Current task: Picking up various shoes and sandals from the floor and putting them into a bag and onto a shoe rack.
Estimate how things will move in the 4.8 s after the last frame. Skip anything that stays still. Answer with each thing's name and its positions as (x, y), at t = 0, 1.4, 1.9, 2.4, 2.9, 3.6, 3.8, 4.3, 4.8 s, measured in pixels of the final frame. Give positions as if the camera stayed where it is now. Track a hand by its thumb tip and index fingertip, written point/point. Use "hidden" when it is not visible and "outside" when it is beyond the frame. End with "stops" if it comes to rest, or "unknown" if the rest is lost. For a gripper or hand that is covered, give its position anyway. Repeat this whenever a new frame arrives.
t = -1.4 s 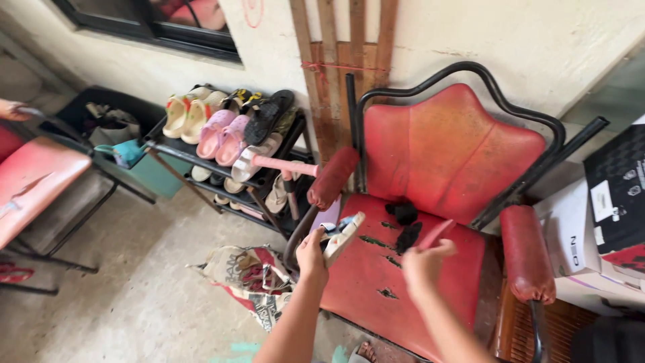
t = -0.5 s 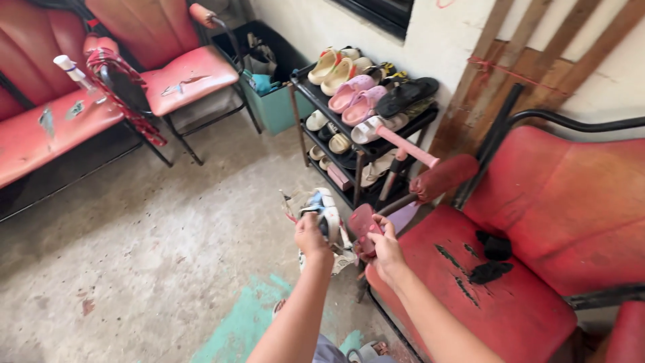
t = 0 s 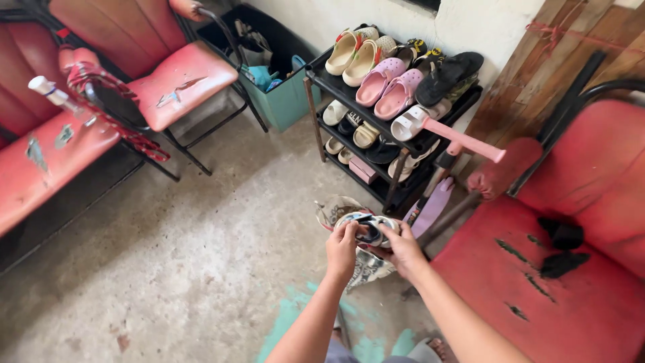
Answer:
white and blue sandal: (365, 225) (341, 248) hidden hidden hidden hidden hidden hidden hidden
dark pink sandal: (381, 249) (350, 240) hidden hidden hidden hidden hidden hidden hidden
printed white drawstring bag: (358, 247) (343, 235) (338, 240) (353, 242) outside outside outside (641, 341) outside
left hand: (354, 225)/(363, 229) (318, 218)/(311, 222) (336, 217)/(333, 227) (369, 187)/(364, 196) (511, 223)/(496, 231) outside outside outside outside
right hand: (380, 225)/(386, 221) (380, 251)/(392, 230) (353, 223)/(355, 229) (382, 187)/(379, 195) (508, 227)/(489, 243) outside outside outside outside

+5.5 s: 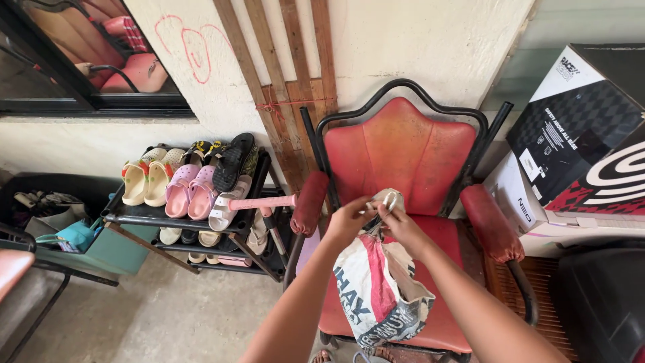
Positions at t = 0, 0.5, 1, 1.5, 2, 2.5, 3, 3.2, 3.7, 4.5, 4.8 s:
printed white drawstring bag: (380, 282) (389, 290) (388, 290) (388, 289) (386, 286) (389, 286) (389, 285) (391, 287) (395, 291) (388, 293) (388, 299)
left hand: (373, 211)/(367, 201) (374, 218)/(366, 221) (400, 257)/(379, 227) (386, 256)/(383, 235) (380, 247)/(380, 234) (377, 249)/(376, 236) (369, 242)/(367, 233) (368, 244)/(368, 233) (392, 258)/(390, 238) (383, 245)/(369, 233) (377, 249)/(364, 242)
right hand: (382, 206)/(371, 206) (392, 223)/(384, 220) (388, 219)/(382, 224) (379, 227)/(378, 238) (379, 228)/(383, 246) (385, 264)/(390, 250) (389, 251)/(393, 237) (387, 244)/(384, 237) (390, 236)/(386, 237) (389, 282)/(380, 278) (395, 269)/(386, 267)

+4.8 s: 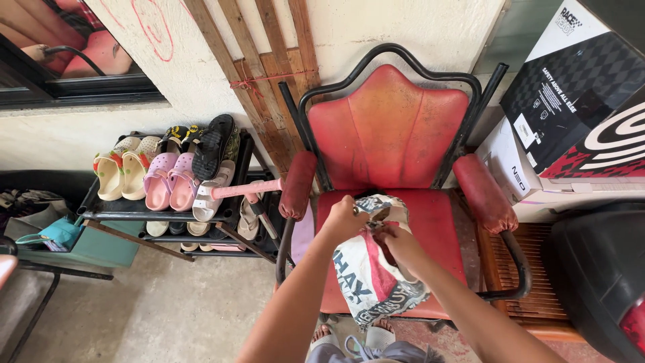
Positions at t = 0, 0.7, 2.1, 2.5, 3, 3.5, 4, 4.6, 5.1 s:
printed white drawstring bag: (377, 262) (382, 255) (372, 255) (373, 259) (361, 251) (362, 253) (364, 251) (352, 250) (300, 271)
left hand: (364, 213)/(351, 207) (378, 205)/(372, 212) (348, 193)/(344, 196) (357, 203)/(359, 209) (351, 197)/(346, 195) (351, 205)/(344, 201) (350, 195)/(343, 190) (345, 260)/(308, 211) (324, 291)/(276, 239)
right hand: (383, 232)/(375, 231) (386, 225)/(384, 224) (378, 250)/(390, 248) (384, 227)/(376, 236) (357, 256)/(365, 258) (356, 278)/(370, 276) (352, 230)/(383, 208) (356, 227)/(360, 206) (299, 246)/(302, 232)

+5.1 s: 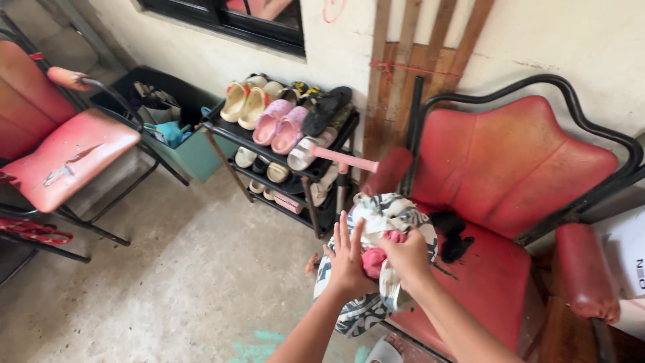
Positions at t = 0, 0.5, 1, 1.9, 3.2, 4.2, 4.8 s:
printed white drawstring bag: (373, 260) (242, 288) (207, 267) (234, 238) (271, 245) (281, 246) (281, 248)
left hand: (387, 290)/(363, 221) (262, 262)/(223, 228) (232, 253)/(225, 233) (240, 235)/(251, 218) (269, 235)/(277, 220) (269, 229)/(272, 221) (273, 234)/(274, 227)
right hand: (383, 237)/(389, 226) (227, 258)/(248, 227) (212, 240)/(239, 208) (251, 227)/(270, 220) (291, 230)/(295, 228) (308, 248)/(306, 253) (306, 250)/(303, 249)

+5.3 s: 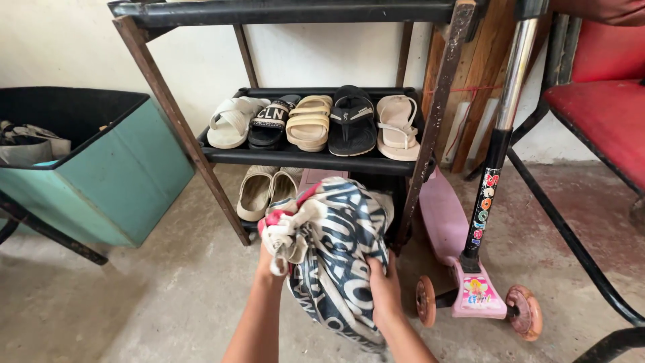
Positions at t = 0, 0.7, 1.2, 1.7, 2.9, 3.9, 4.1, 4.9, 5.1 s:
printed white drawstring bag: (338, 257) (359, 256) (369, 258) (361, 245) (360, 238) (359, 224) (353, 225) (359, 222) (353, 217)
left hand: (291, 222)/(290, 227) (328, 231)/(330, 229) (361, 246)/(352, 220) (348, 226)/(348, 211) (342, 213)/(334, 184) (332, 208)/(346, 210) (325, 213)/(339, 210) (342, 209)/(329, 196) (338, 206)/(323, 196)
right hand: (372, 259)/(380, 248) (375, 282)/(400, 257) (393, 278)/(410, 261) (384, 267)/(404, 248) (336, 240)/(358, 205) (337, 203)/(362, 191) (330, 218)/(350, 194) (385, 226)/(377, 224) (381, 208)/(374, 207)

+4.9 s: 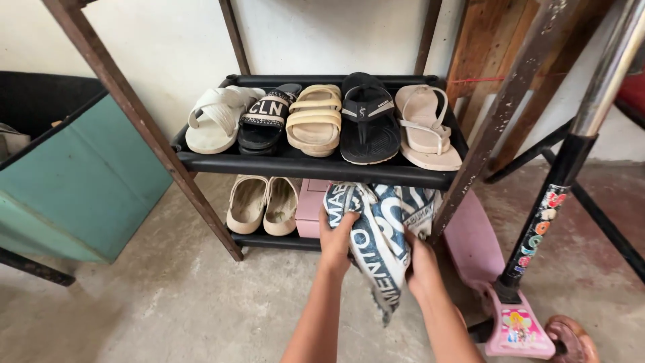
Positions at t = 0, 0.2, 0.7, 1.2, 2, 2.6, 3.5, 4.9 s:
printed white drawstring bag: (381, 232) (371, 225) (382, 215) (377, 207) (382, 192) outside outside hidden
left hand: (356, 214)/(336, 197) (351, 210)/(329, 197) (364, 198)/(331, 192) (373, 205)/(332, 195) (363, 213)/(329, 193) (485, 35)/(421, 16) unknown
right hand: (406, 231)/(395, 228) (401, 210)/(391, 208) (379, 241)/(410, 234) (390, 213)/(412, 193) (381, 262)/(389, 227) outside unknown

